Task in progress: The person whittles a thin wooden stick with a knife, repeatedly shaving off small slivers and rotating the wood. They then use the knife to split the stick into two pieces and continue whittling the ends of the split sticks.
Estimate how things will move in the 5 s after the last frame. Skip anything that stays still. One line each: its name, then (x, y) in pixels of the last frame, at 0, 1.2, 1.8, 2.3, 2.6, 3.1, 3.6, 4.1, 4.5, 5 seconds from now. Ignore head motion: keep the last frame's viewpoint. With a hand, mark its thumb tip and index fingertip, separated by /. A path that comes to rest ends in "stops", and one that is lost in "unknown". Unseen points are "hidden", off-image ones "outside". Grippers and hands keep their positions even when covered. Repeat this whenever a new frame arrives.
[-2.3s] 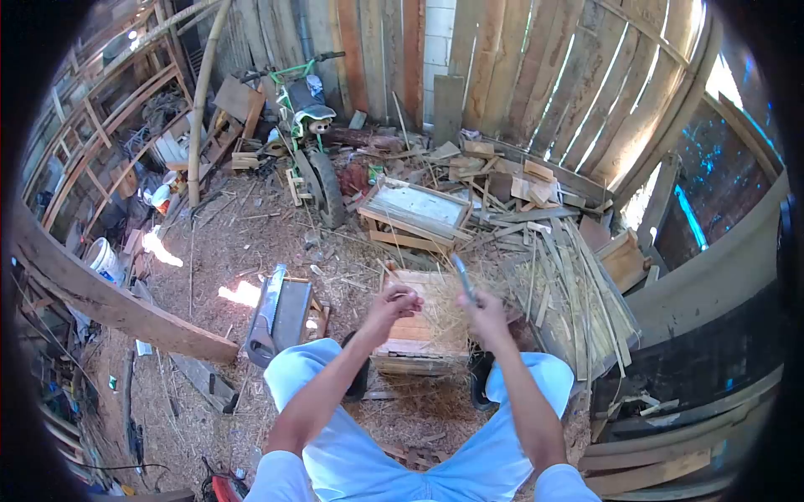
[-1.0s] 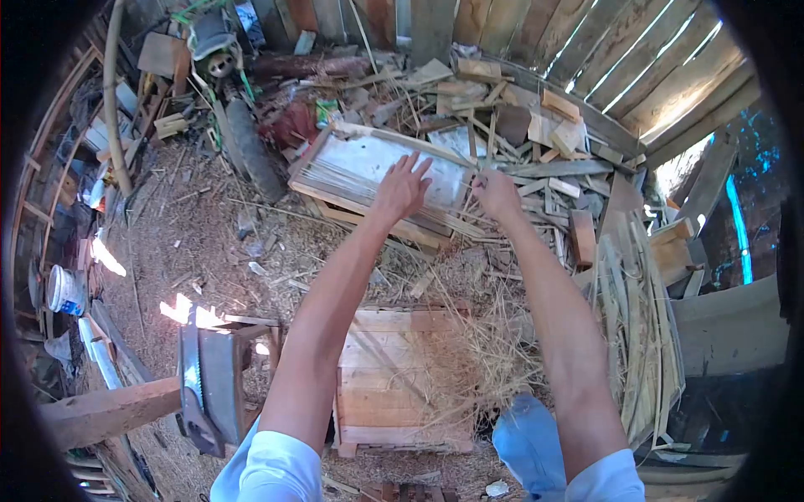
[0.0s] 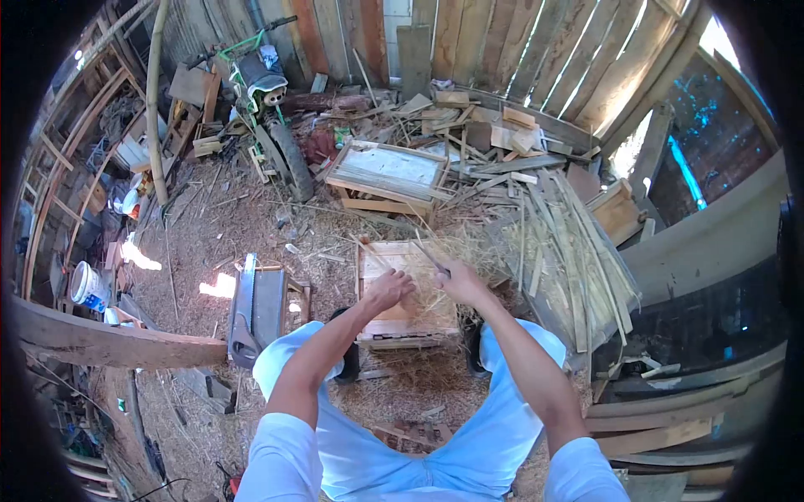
knife with black handle: (435, 262) (443, 250) (432, 255) (432, 262) (427, 263) (436, 264) (441, 259) (436, 270) (459, 266) (462, 258)
thin wooden stick: (381, 261) (421, 262) (415, 280) (415, 282) (390, 252) (361, 242) (372, 252) (414, 287) (379, 248) (377, 247)
left hand: (402, 291)/(410, 285) (421, 287)/(422, 272) (412, 261)/(414, 251) (395, 243)/(401, 236) (364, 225)/(370, 221) (309, 208)/(312, 210) (327, 214)/(327, 204) (397, 259)/(397, 246) (312, 210)/(314, 207) (309, 213)/(309, 212)
right hand: (439, 270)/(440, 269) (429, 276)/(434, 257) (434, 279)/(435, 264) (425, 286)/(431, 276) (419, 291)/(427, 275) (432, 287)/(437, 275) (441, 279)/(442, 272) (435, 288)/(433, 287) (460, 285)/(455, 287) (457, 284)/(453, 278)

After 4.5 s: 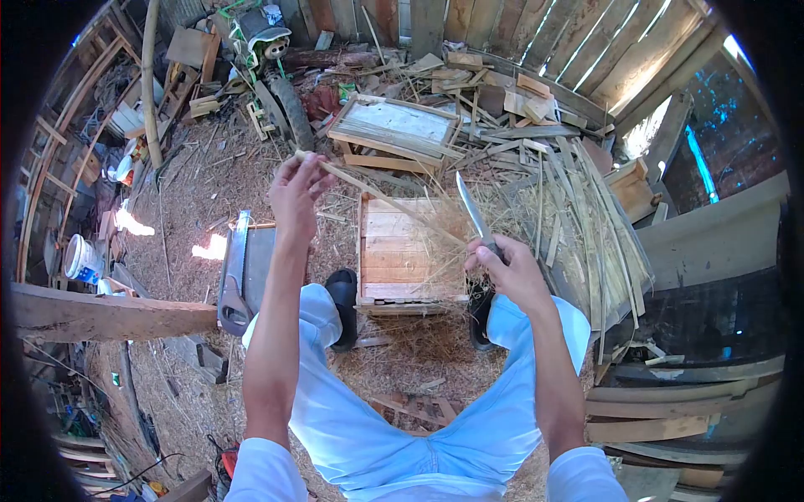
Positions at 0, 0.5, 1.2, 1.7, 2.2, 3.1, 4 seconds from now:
knife with black handle: (480, 223) (484, 214) (470, 229) (447, 260) (439, 260) (446, 253) (435, 253)
thin wooden stick: (387, 201) (385, 200) (451, 246) (438, 264) (436, 272) (437, 261) (428, 260)
left hand: (312, 153)/(315, 151) (309, 158)/(308, 158) (450, 258)/(461, 235) (432, 272)/(435, 253) (430, 277)/(432, 260) (433, 268)/(433, 254) (426, 265)/(424, 255)
right hand: (481, 245)/(474, 247) (478, 244)/(472, 237) (463, 247)/(467, 240) (455, 281)/(451, 256) (450, 285)/(446, 261) (455, 277)/(452, 259) (444, 277)/(443, 254)

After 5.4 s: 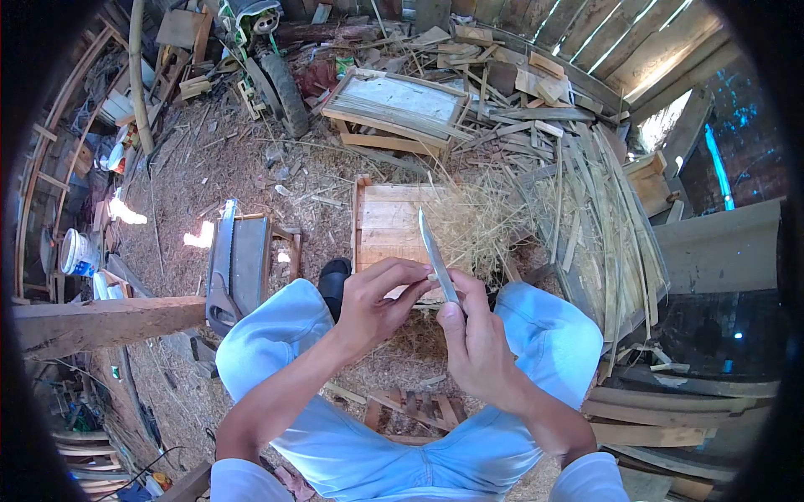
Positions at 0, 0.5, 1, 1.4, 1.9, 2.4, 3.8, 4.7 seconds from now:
knife with black handle: (441, 270) (440, 270) (424, 303) (413, 292) (418, 288) (420, 291) (427, 271) (440, 260)
right hand: (451, 304)/(451, 269) (451, 305)/(451, 270) (447, 312)/(455, 288) (441, 335)/(445, 301) (439, 328)/(443, 302) (437, 322)/(446, 302) (439, 324)/(449, 269) (438, 300)/(443, 264)

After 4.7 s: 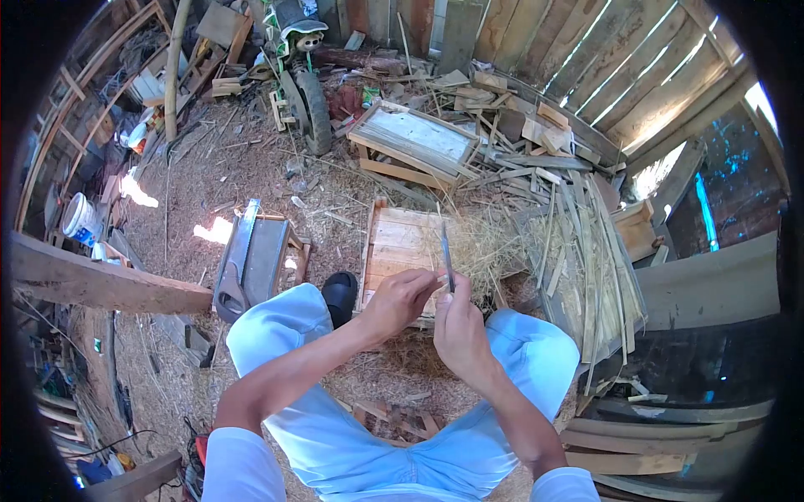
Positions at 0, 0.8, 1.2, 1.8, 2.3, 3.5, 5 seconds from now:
knife with black handle: (448, 264) (445, 252) (459, 226) (433, 245) (441, 230) (405, 247) (402, 256)
thin wooden stick: (442, 279) (441, 276) (442, 259) (425, 281) (427, 281) (414, 289) (412, 295)
thick wooden slat: hidden hidden hidden hidden hidden (600, 232) (485, 165)
left hand: (436, 286)/(436, 279) (431, 285)/(433, 279) (437, 261)/(438, 244) (445, 280)/(432, 258) (438, 247)/(430, 230) (395, 268)/(394, 249) (383, 268)/(382, 259)
right hand: (444, 295)/(451, 268) (443, 279)/(452, 267) (450, 253)/(463, 242) (443, 215)/(461, 224) (531, 230)/(542, 227) (603, 247)/(614, 241) (500, 281)/(501, 269)

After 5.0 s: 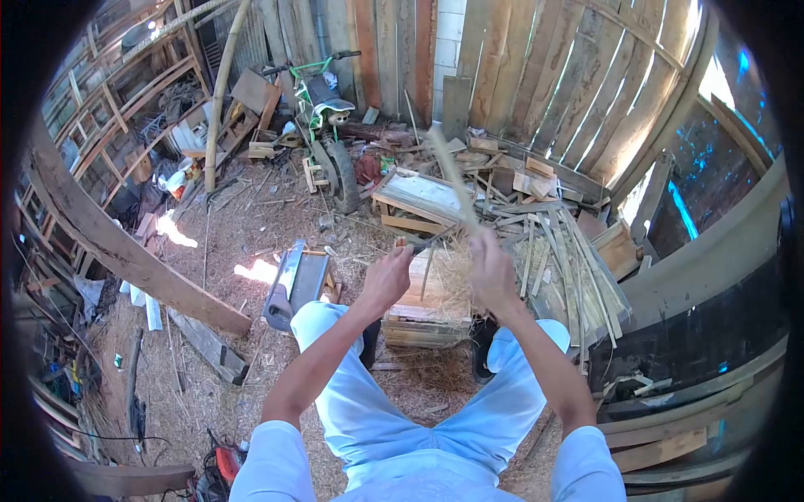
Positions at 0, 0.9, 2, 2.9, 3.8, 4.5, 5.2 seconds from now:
knife with black handle: (418, 248) (433, 249) (453, 247) (444, 248) (456, 250) (460, 253) (443, 260)
thin wooden stick: (426, 274) (439, 273) (453, 272) (449, 270) (448, 251) (451, 258) (437, 259)
thick wooden slat: (456, 186) (442, 238) (524, 165) (564, 251) hidden hidden hidden
left hand: (407, 256)/(407, 251) (411, 264)/(416, 254) (427, 261)/(436, 251) (445, 260)/(441, 255) (443, 190)/(439, 181) (452, 205)/(450, 200) (429, 216)/(427, 214)
right hand: (472, 244)/(474, 242) (474, 254)/(477, 251) (528, 221)/(531, 220) (557, 270)/(561, 266) (458, 254)/(465, 257) (464, 258)/(471, 258) (447, 263)/(456, 261)

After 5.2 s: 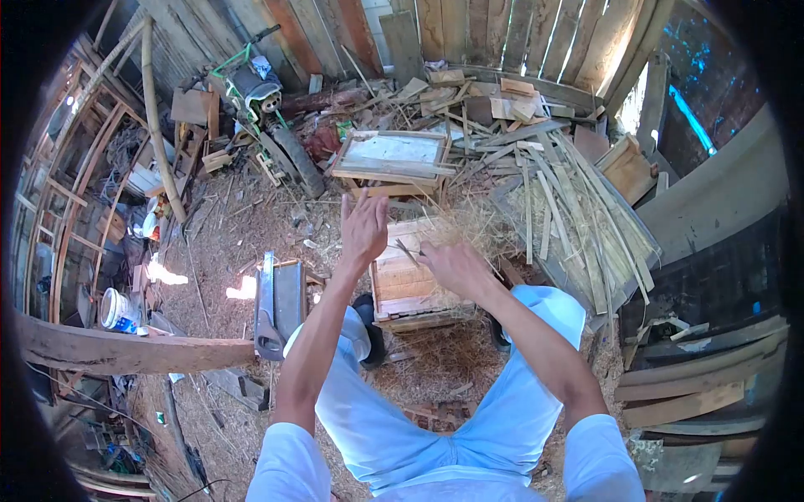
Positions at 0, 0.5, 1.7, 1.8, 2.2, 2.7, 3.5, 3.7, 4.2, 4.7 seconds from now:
knife with black handle: (415, 254) (404, 254) (409, 254) (410, 258) (420, 265) (420, 265) (434, 234) (434, 206) (409, 218) (409, 208)
thin wooden stick: (407, 254) (399, 250) (408, 248) (406, 250) (410, 248) (406, 250) (351, 220) (369, 226) (370, 209) (396, 223)
left hand: (384, 199)/(383, 194) (383, 208)/(383, 202) (402, 249)/(402, 227) (407, 242)/(405, 230) (411, 234)/(408, 233) (409, 239)/(404, 240) (332, 195)/(334, 194) (346, 198)/(350, 199) (356, 192)/(361, 191) (384, 205)/(386, 196)
right hand: (421, 256)/(432, 249) (416, 259)/(429, 255) (423, 266)/(430, 267) (421, 267)/(427, 267) (425, 265)/(432, 265) (424, 266)/(429, 269) (436, 248)/(444, 247) (432, 231)/(438, 227) (407, 238)/(414, 231) (410, 230)/(412, 231)

